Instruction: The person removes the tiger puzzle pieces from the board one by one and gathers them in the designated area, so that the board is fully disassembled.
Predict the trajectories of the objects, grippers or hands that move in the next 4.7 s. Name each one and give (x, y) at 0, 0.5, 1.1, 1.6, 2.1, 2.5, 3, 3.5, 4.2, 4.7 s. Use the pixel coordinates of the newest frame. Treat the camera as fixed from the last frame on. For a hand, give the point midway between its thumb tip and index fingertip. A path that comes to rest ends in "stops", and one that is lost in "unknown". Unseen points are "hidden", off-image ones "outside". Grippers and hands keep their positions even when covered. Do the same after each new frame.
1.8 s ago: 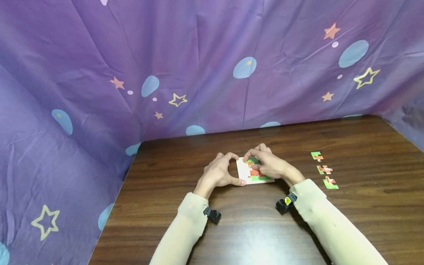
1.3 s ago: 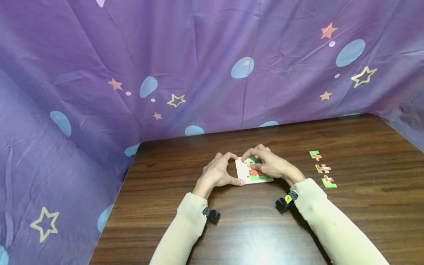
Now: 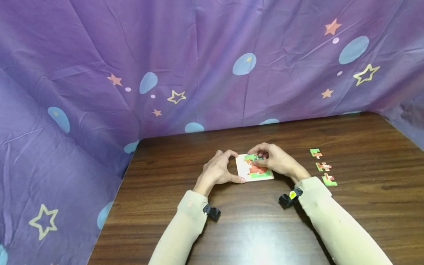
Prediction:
green and orange puzzle edge piece: (250, 158) (251, 159) (270, 139) (304, 139) (302, 148) (299, 152) stops
right hand: (256, 158) (255, 159) (274, 139) (307, 139) (306, 146) (303, 151) (303, 153) (303, 152) (303, 146) (284, 134)

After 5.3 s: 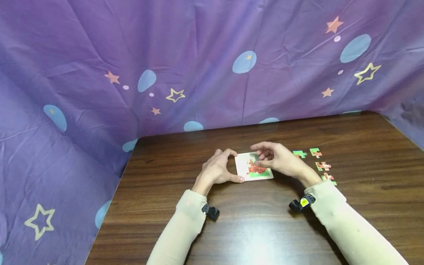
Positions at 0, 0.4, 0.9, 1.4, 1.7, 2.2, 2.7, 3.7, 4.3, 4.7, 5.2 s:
orange puzzle center piece: (254, 166) (255, 166) (255, 166) (254, 167) (255, 166) (254, 165) (253, 164) (254, 164) (253, 163) (262, 150) (296, 132)
right hand: (258, 156) (257, 164) (258, 165) (258, 166) (259, 165) (258, 165) (257, 165) (259, 163) (258, 161) (267, 148) (300, 130)

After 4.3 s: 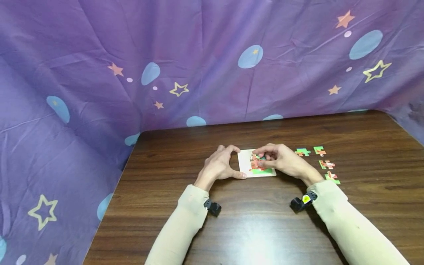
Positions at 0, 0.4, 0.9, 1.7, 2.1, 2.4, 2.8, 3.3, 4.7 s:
orange puzzle center piece: (256, 160) (265, 148) (300, 129) (311, 157) (308, 164) stops
right hand: (261, 158) (271, 146) (305, 128) (316, 153) (313, 160) (312, 162) (312, 161) (312, 161) (319, 153)

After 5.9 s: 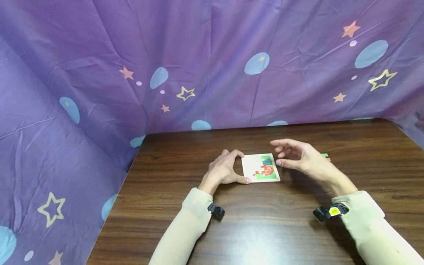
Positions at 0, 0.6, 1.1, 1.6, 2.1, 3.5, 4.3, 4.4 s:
right hand: (278, 152) (273, 167) (272, 171) (271, 169) (263, 169) (264, 174) stops

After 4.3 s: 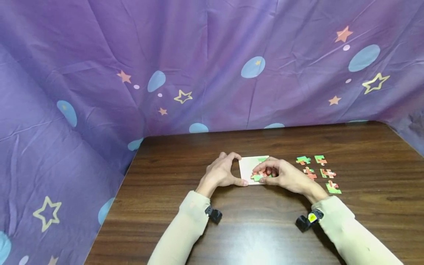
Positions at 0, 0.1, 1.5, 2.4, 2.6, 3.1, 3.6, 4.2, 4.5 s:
orange puzzle piece with green edge: (258, 177) (258, 177) (294, 151) (321, 156) (322, 164) (318, 184) (317, 187) stops
right hand: (262, 176) (261, 175) (302, 149) (330, 153) (329, 161) (324, 180) (322, 183) stops

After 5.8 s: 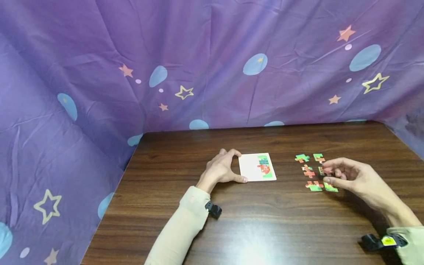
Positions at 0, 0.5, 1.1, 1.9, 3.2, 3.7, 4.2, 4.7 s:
right hand: (326, 171) (295, 147) (267, 157) (265, 163) (265, 164) (265, 163) (265, 161) (267, 157)

